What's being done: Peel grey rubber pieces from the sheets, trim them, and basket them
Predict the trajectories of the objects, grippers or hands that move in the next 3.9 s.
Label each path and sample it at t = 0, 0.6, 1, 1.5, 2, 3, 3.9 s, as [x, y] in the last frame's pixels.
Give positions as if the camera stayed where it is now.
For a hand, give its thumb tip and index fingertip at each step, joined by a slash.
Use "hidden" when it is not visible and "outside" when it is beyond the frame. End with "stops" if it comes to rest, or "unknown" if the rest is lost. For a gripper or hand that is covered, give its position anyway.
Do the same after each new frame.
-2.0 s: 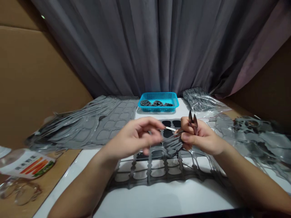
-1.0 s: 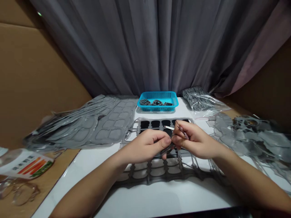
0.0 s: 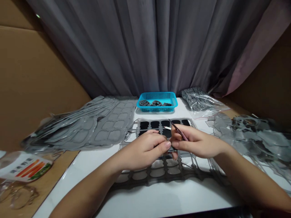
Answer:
stack of grey rubber pieces: [170, 147] [171, 150] [171, 152] [170, 154] [170, 154] [171, 152] [171, 154]
pink thread snips: [179, 131] [182, 135] [183, 136] [187, 131] [187, 130] [179, 135] [196, 124]
left hand: [172, 145]/[175, 158] [172, 152]/[162, 163] [172, 152]/[161, 167] [173, 158]/[160, 169] [171, 160]/[172, 171] [171, 160]/[167, 170] [160, 174]/[172, 169]
right hand: [173, 146]/[181, 143] [175, 151]/[184, 146] [177, 154]/[186, 148] [181, 153]/[190, 148] [181, 152]/[190, 146] [176, 157]/[179, 144] [190, 145]/[191, 139]

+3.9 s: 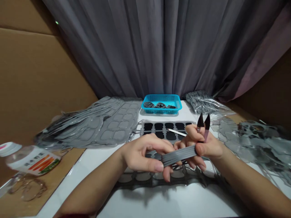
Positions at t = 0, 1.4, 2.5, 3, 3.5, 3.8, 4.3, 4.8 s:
stack of grey rubber pieces: [178, 156] [176, 157] [172, 140] [177, 148] [177, 152] [176, 160] [176, 154] [176, 159]
pink thread snips: [203, 127] [198, 130] [193, 120] [193, 129] [188, 138] [189, 141] [207, 132] [210, 144]
left hand: [167, 174]/[179, 170] [173, 191]/[168, 167] [173, 158]/[175, 144] [178, 149]/[174, 159] [177, 154]/[170, 166] [179, 158]/[171, 170] [174, 155]/[166, 167] [172, 159]/[167, 171]
right hand: [198, 147]/[198, 141] [195, 152]/[195, 145] [185, 133]/[192, 134] [184, 149]/[194, 143] [181, 156]/[190, 147] [179, 161]/[188, 150] [190, 153]/[201, 144] [189, 160]/[203, 153]

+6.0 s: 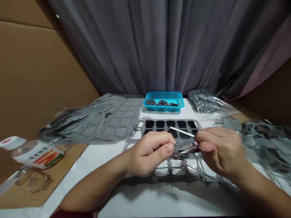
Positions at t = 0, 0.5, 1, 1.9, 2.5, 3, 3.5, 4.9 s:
stack of grey rubber pieces: [181, 149] [182, 149] [180, 147] [180, 145] stops
pink thread snips: [192, 148] [191, 143] [194, 144] [193, 143] [191, 142] [190, 142] [194, 142] [196, 142]
left hand: [175, 149]/[169, 158] [176, 149]/[171, 159] [176, 146]/[173, 156] [175, 145]/[171, 154] [175, 142]/[172, 153] [176, 143]/[174, 153] [175, 141]/[174, 152] [175, 140]/[172, 151]
right hand: [203, 148]/[203, 154] [198, 144]/[199, 148] [204, 139]/[202, 149] [200, 139]/[204, 151] [194, 138]/[203, 149] [193, 137]/[201, 148] [198, 139]/[203, 150] [203, 139]/[204, 149]

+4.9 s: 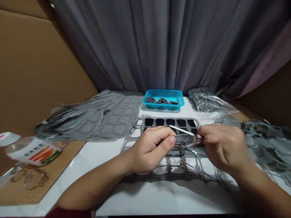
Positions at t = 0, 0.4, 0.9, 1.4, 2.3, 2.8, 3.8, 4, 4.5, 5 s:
stack of grey rubber pieces: [180, 142] [177, 140] [181, 145] [179, 154] [178, 154] [180, 152] [187, 143] [186, 147] [188, 150] [188, 149]
pink thread snips: [197, 142] [190, 125] [195, 125] [191, 131] [192, 136] [198, 132] [205, 143] [198, 145] [196, 145] [195, 145]
left hand: [175, 139]/[172, 150] [179, 138]/[170, 150] [180, 144]/[175, 157] [183, 155]/[183, 171] [177, 149]/[176, 158] [180, 150]/[170, 160] [178, 143]/[177, 153] [180, 145]/[178, 156] [181, 148]/[179, 160] [180, 150]/[180, 162]
right hand: [206, 138]/[205, 148] [175, 142]/[186, 138] [184, 146]/[194, 142] [182, 155]/[193, 149] [183, 159]/[192, 151] [187, 154]/[197, 150] [223, 135]/[213, 151] [207, 133]/[205, 148] [203, 133]/[206, 150] [202, 134]/[205, 152]

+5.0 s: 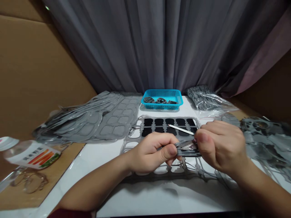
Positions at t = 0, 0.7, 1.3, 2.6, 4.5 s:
stack of grey rubber pieces: [185, 149] [185, 148] [182, 144] [174, 99] [173, 102]
pink thread snips: [192, 145] [196, 146] [192, 143] [218, 115] [195, 130]
left hand: [177, 150]/[178, 162] [177, 147]/[176, 159] [175, 148]/[172, 158] [177, 105]/[176, 101] [57, 146]/[24, 146]
right hand: [199, 134]/[203, 151] [202, 134]/[206, 151] [200, 134]/[206, 152] [222, 109]/[216, 125] [191, 132]/[188, 126]

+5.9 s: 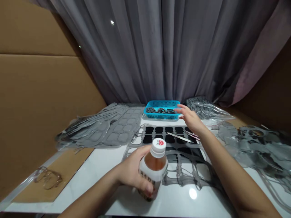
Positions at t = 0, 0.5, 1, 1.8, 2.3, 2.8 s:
juice bottle with white cap: [153, 171] [150, 160] [149, 162] [153, 162] [156, 184] [164, 187]
left hand: [152, 196]/[161, 159] [150, 176]/[157, 148] [149, 180]/[157, 149] [160, 179]/[157, 151] unknown
right hand: [181, 110]/[177, 113] [199, 103]/[173, 100] [193, 108]/[168, 104] [177, 150]/[157, 146] [182, 165]/[162, 160] [190, 183]/[176, 144]

